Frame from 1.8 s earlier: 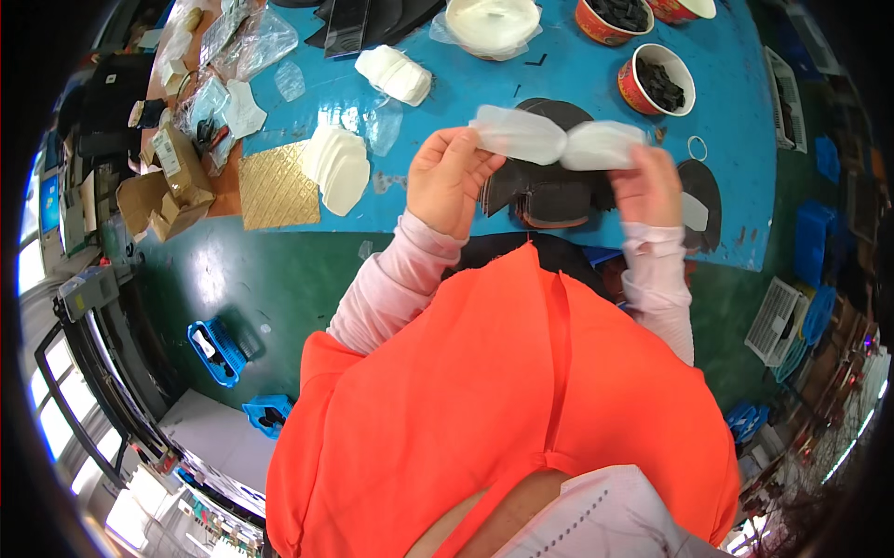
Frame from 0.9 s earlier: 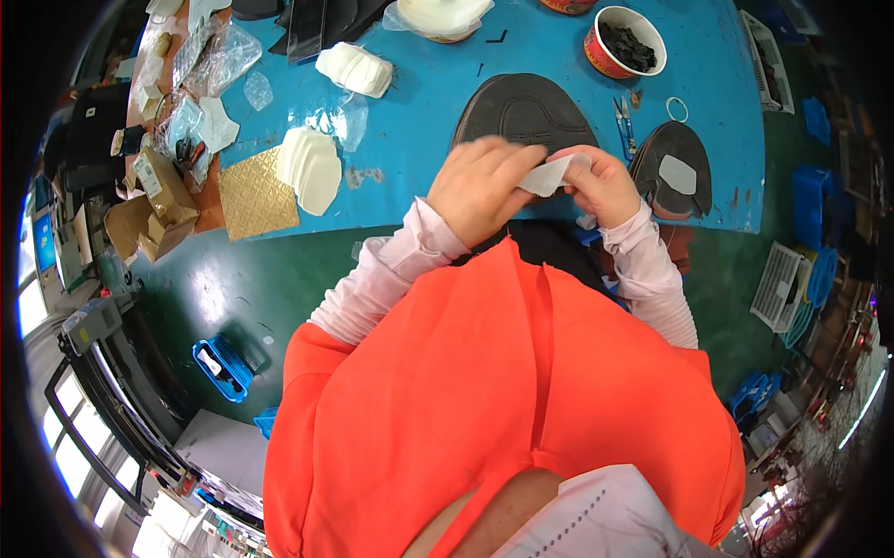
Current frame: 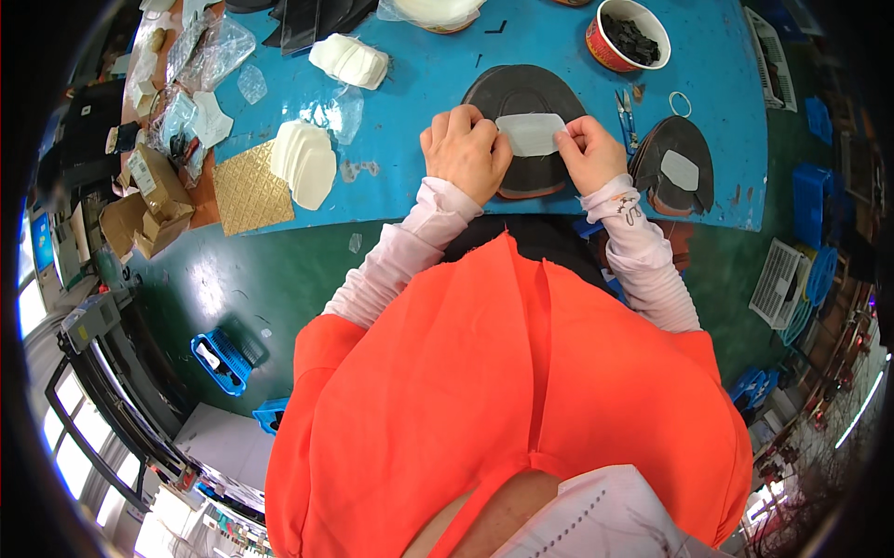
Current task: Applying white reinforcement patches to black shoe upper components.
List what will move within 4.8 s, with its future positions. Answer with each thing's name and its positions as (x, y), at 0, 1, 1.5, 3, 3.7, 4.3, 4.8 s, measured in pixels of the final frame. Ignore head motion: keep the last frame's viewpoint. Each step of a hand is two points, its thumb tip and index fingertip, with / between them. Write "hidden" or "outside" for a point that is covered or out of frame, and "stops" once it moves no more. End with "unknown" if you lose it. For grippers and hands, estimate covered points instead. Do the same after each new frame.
white reinforcement patch: (531, 134) (530, 130) hidden (676, 162) (693, 167) (686, 168) (686, 168)
white reinforcement patch: hidden (628, 192) hidden (679, 222) hidden hidden hidden
black shoe upper piece: (524, 105) (524, 105) (534, 80) (694, 151) (714, 163) (700, 154) (694, 157)
left hand: (498, 137)/(491, 140) (504, 215)/(527, 150) (572, 194)/(599, 127) (509, 144)/(510, 102) (580, 177)/(596, 139) (576, 183)/(594, 157) (576, 178)/(589, 155)
right hand: (560, 133)/(566, 135) (574, 189)/(544, 150) (600, 128)/(607, 122) (701, 180)/(698, 177) (678, 167)/(688, 172) (695, 173)/(711, 176) (688, 185)/(698, 183)

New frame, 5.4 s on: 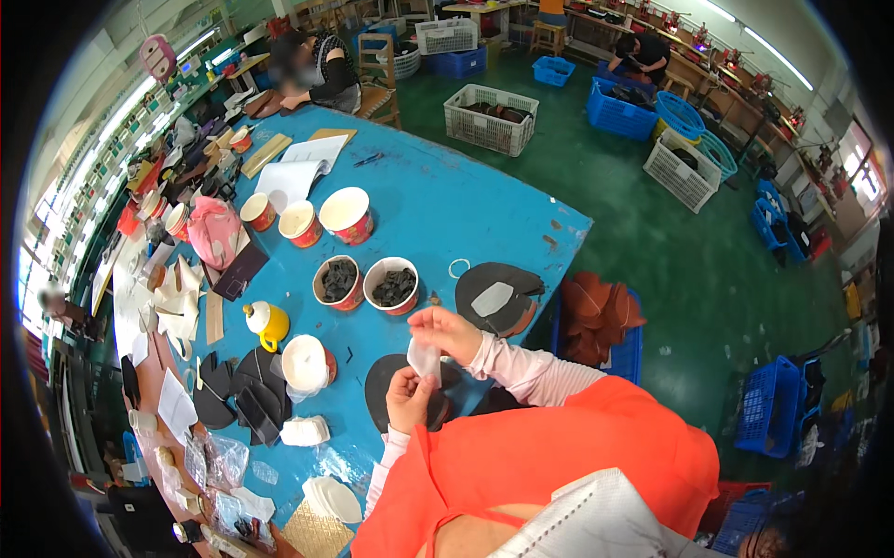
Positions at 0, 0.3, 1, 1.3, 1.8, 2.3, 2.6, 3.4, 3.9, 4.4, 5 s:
white reinforcement patch: (423, 359) (420, 371) (418, 370) (406, 372) (405, 355) (403, 360) (400, 360) (407, 362) (406, 377) (422, 355) (386, 368)
clear backing film: hidden hidden hidden hidden hidden hidden hidden hidden (413, 376) (392, 385) (355, 428)
left hand: (428, 377)/(423, 369) (417, 390)/(415, 381) (421, 393)/(408, 372) (420, 390)/(405, 373) (407, 373)/(398, 355) (407, 377)/(398, 359) (397, 373)/(397, 363) (403, 374)/(403, 370) (390, 383)/(396, 375) (353, 407)/(358, 403) (347, 434)/(339, 426)
right hand: (418, 333)/(411, 326) (425, 362)/(421, 359) (418, 361)/(416, 346) (402, 375)/(408, 359) (405, 351)/(406, 340) (404, 363)/(410, 350) (401, 362)/(408, 348) (410, 358)/(414, 349) (415, 356)/(415, 351) (443, 333)/(443, 339) (400, 365)/(391, 362)

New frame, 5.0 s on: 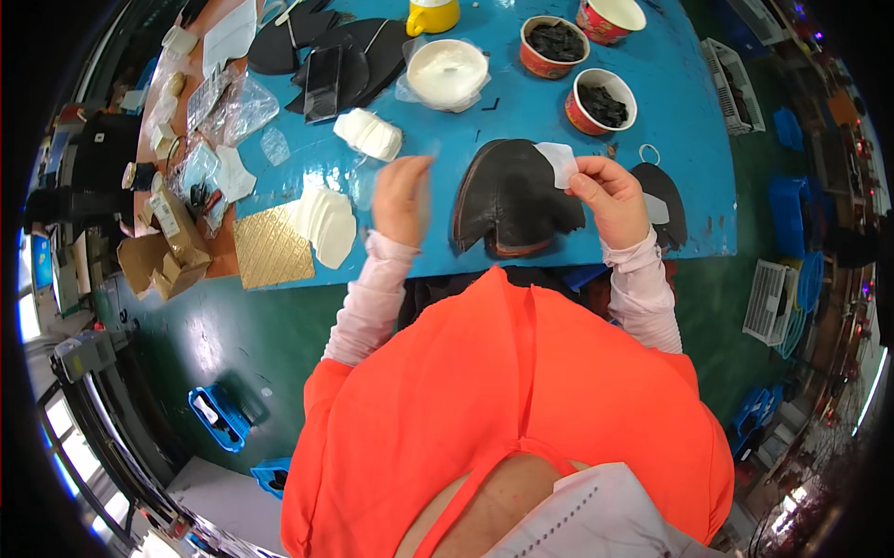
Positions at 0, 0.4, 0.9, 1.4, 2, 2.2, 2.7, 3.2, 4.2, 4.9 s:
white reinforcement patch: (557, 163) (500, 161) (515, 189) (541, 207) (524, 250) (529, 223) (526, 202) (517, 195) hidden (522, 201)
clear backing film: (426, 174) (405, 205) (380, 244) (380, 244) (380, 244) (380, 244) (380, 244) (380, 244) (380, 244) (365, 175)
left hand: (426, 176)/(429, 161) (468, 173)/(487, 168) (491, 184)/(508, 183) (537, 196)/(531, 164) (507, 249)/(500, 244) (509, 221)/(503, 216) (510, 196)/(500, 189) (517, 259)/(524, 198) (390, 264)/(351, 252) (362, 186)/(358, 180)
right hand: (577, 177)/(567, 163) (500, 204)/(492, 194) (528, 184)/(526, 182) (549, 171)/(549, 159) (543, 241)/(545, 240) (549, 218)/(553, 218) (547, 199)/(555, 200) unknown

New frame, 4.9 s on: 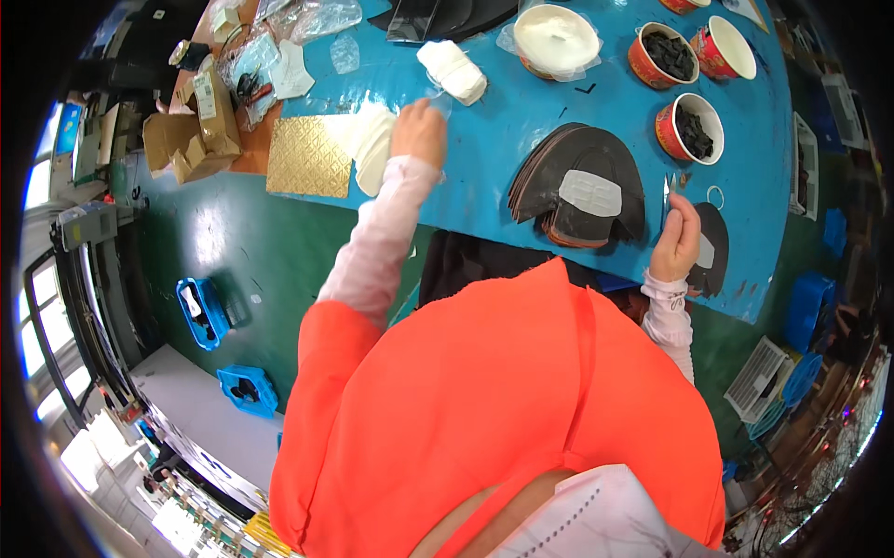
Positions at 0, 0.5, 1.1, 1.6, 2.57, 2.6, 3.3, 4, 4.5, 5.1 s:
clear backing film: (439, 109) (400, 90) (410, 38) hidden hidden hidden hidden hidden hidden hidden
clear backing film: (439, 103) (400, 90) (410, 38) hidden hidden hidden hidden hidden hidden hidden
wooden slatted stool: hidden hidden hidden hidden hidden hidden hidden (440, 336) (440, 336) (446, 362)
left hand: (429, 119)/(428, 112) (398, 94)/(393, 80) (406, 44)/(407, 38) (550, 57)/(559, 54) (519, 27)/(522, 32) (519, 26)/(522, 32) (560, 36)/(573, 29) (401, 199)/(404, 187) (508, 360)/(499, 362) (511, 322)/(508, 321)
right hand: (677, 213)/(674, 197) (676, 248)/(671, 237) (670, 277)/(669, 268) (648, 328)/(648, 321) (572, 362)/(565, 363) (569, 365)/(563, 366) (654, 221)/(679, 209) (627, 239)/(630, 227) (628, 221)/(628, 215) (638, 209)/(639, 204)

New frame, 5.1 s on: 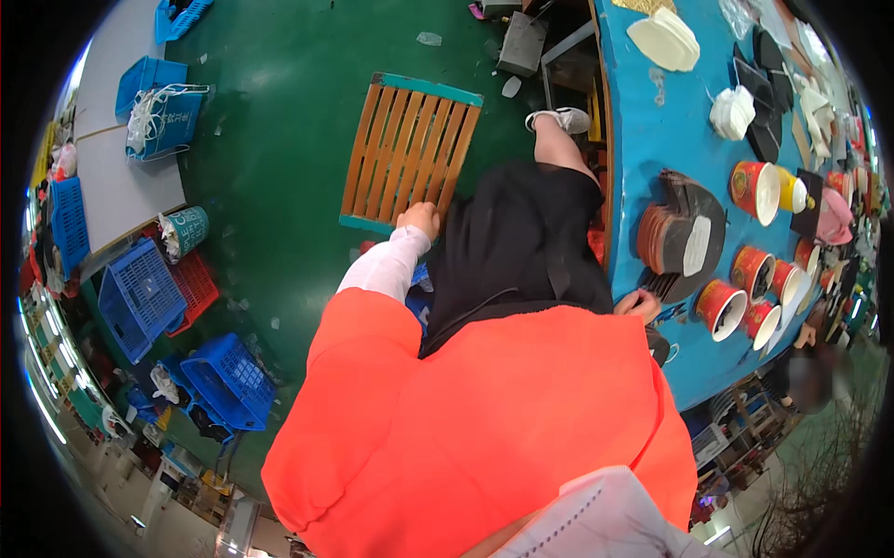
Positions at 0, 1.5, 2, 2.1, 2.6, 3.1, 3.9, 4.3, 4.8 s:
wooden slatted stool: (411, 153) (467, 100) stops
blue basket of brown pieces: hidden hidden hidden hidden hidden hidden (493, 357) (514, 366) (514, 366)
left hand: (438, 214)/(433, 211) (545, 183)/(525, 193) (526, 64)/(516, 69) (545, 46)/(533, 49) (512, 94)/(497, 82) unknown
right hand: (637, 292)/(642, 291) (629, 307)/(630, 309) (608, 316)/(610, 316) (603, 321)/(606, 321) (589, 321)/(594, 318) (629, 310)/(633, 306) (482, 284)/(488, 286) (477, 243)/(483, 244) (616, 268)/(630, 271)

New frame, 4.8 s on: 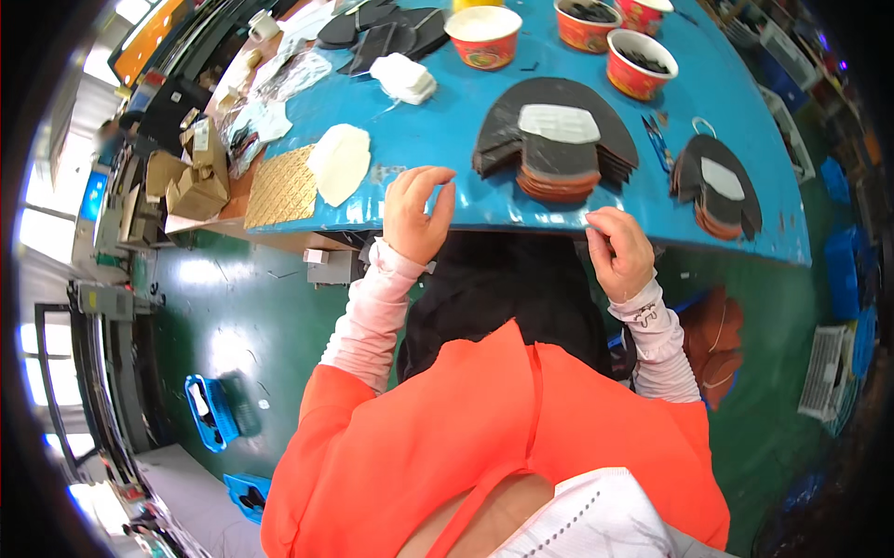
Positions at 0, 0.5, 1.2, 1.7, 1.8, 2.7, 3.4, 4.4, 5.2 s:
left hand: (450, 191)/(454, 178) (513, 171)/(491, 126) (510, 170)/(502, 143) (389, 271)/(385, 260) (440, 280)/(430, 266) (481, 252)/(493, 246) (486, 251)/(502, 249) (360, 244)/(360, 242) (426, 193)/(429, 170)
right hand: (596, 232)/(596, 218) (564, 190)/(559, 158) (584, 179)/(581, 172) (623, 205)/(627, 199) (628, 194)/(632, 189) (638, 193)/(641, 189) (637, 195)/(640, 190) (724, 287)/(732, 284) (683, 211)/(686, 171)

